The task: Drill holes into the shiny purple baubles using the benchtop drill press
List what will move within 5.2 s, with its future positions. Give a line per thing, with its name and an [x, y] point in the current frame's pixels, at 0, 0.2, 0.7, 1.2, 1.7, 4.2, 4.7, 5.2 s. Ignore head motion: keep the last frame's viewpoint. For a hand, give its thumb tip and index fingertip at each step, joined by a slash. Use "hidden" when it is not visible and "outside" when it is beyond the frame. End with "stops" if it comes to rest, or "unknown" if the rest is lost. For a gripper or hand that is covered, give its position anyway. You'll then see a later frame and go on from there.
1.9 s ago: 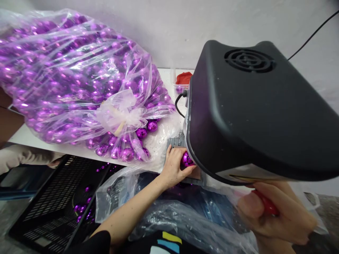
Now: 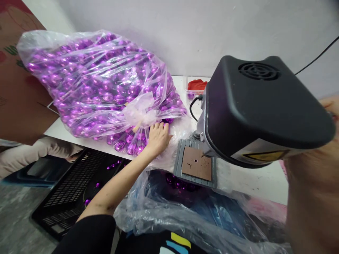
red-handled drill press lever: [311, 139] [333, 118] [330, 119] [332, 119] [334, 118] [306, 186] [318, 153] [331, 120]
shiny purple bauble: [165, 126] [172, 131] [179, 151] [189, 154] [199, 159] [199, 159] [184, 195] hidden
left hand: [172, 136]/[170, 129] [174, 135]/[173, 129] [176, 142]/[184, 148] [194, 157]/[191, 146] [206, 166]/[202, 153] [206, 167]/[203, 153] [186, 206]/[196, 182] [159, 135]/[158, 129]

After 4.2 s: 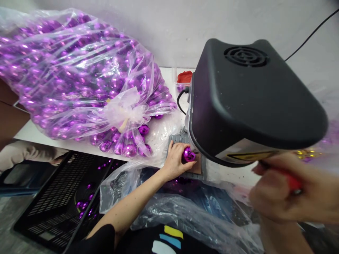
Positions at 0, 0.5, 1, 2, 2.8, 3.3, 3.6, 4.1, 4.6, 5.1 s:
red-handled drill press lever: [286, 179] [298, 146] [311, 112] [310, 112] [315, 110] [321, 137] [283, 181] [260, 190] [250, 188] [236, 183]
shiny purple bauble: [189, 155] [174, 192] hidden hidden hidden hidden hidden hidden hidden hidden
shiny purple bauble: [144, 130] [144, 130] [146, 130] [181, 151] [190, 155] stops
left hand: [196, 162]/[192, 149] [177, 202]/[186, 178] [147, 133]/[147, 126] [185, 157]/[183, 144] [194, 161]/[192, 150] [195, 162]/[192, 149] [196, 162]/[192, 149] [195, 162]/[192, 152] [196, 163]/[191, 150] [196, 164]/[191, 148]

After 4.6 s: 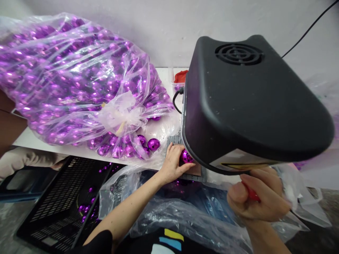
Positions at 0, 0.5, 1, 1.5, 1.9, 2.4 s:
red-handled drill press lever: [251, 192] [237, 186] hidden hidden hidden [319, 108]
shiny purple bauble: [186, 156] [188, 156] [181, 169] hidden hidden hidden
shiny purple bauble: [154, 145] [154, 145] [154, 145] [155, 144] [166, 147] [181, 153]
left hand: [195, 165]/[190, 151] [195, 166]/[190, 149] [187, 181]/[187, 161] [158, 148]/[159, 136] [160, 140]/[167, 138] [186, 159]/[183, 146]
right hand: [232, 179]/[232, 176] [225, 173]/[225, 174] [284, 94]/[270, 103] [282, 96]/[270, 101] [286, 94]/[269, 102] [284, 92]/[268, 103]

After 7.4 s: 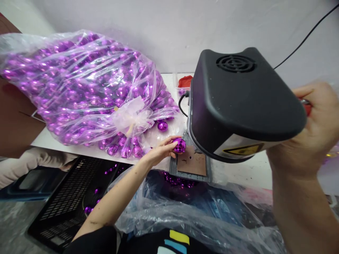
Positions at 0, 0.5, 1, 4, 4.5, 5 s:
shiny purple bauble: [179, 146] [189, 154] [193, 158] [191, 157] [171, 191] hidden
shiny purple bauble: [163, 126] [163, 126] [163, 126] [163, 126] [163, 126] [170, 142]
left hand: [178, 144]/[181, 137] [193, 160]/[192, 149] [197, 163]/[198, 152] [198, 164]/[194, 151] [172, 164]/[173, 151] [169, 140]/[171, 135]
right hand: [277, 95]/[266, 103] [274, 95]/[266, 104] [273, 97]/[265, 103] [288, 120]/[269, 126] unknown

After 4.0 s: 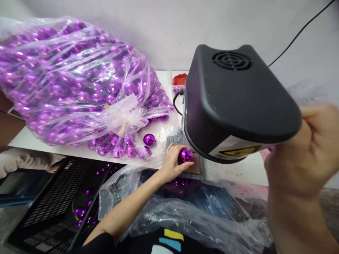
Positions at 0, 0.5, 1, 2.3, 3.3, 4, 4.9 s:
red-handled drill press lever: hidden hidden [297, 110] [299, 108] [257, 186] [248, 186] [297, 154]
shiny purple bauble: [185, 156] [165, 191] hidden hidden hidden hidden hidden
shiny purple bauble: [149, 140] [149, 140] [164, 141] [187, 156] stops
left hand: [192, 163]/[188, 150] [166, 163]/[167, 150] [163, 140]/[166, 134] [192, 161]/[190, 148] stops

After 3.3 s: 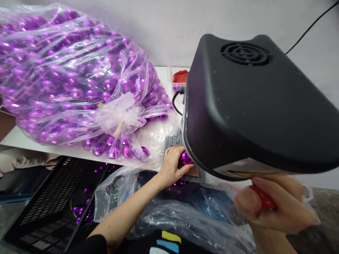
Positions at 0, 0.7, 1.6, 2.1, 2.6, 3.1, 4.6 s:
red-handled drill press lever: [263, 198] [252, 196] [316, 168] [317, 150] [319, 132] [321, 113] [320, 115]
shiny purple bauble: [144, 152] [144, 152] [144, 152] [144, 152] [148, 147] [151, 142] [183, 154]
left hand: [193, 165]/[190, 152] [194, 166]/[189, 152] [193, 165]/[188, 151] [178, 210]/[188, 183] [141, 153]/[149, 150] [151, 147]/[157, 137] [188, 160]/[186, 150]
right hand: [238, 183]/[242, 179] [234, 183]/[231, 179] [278, 157]/[262, 149] [282, 99]/[271, 109] [288, 96]/[272, 109] [287, 94]/[273, 108] [293, 93]/[275, 110]

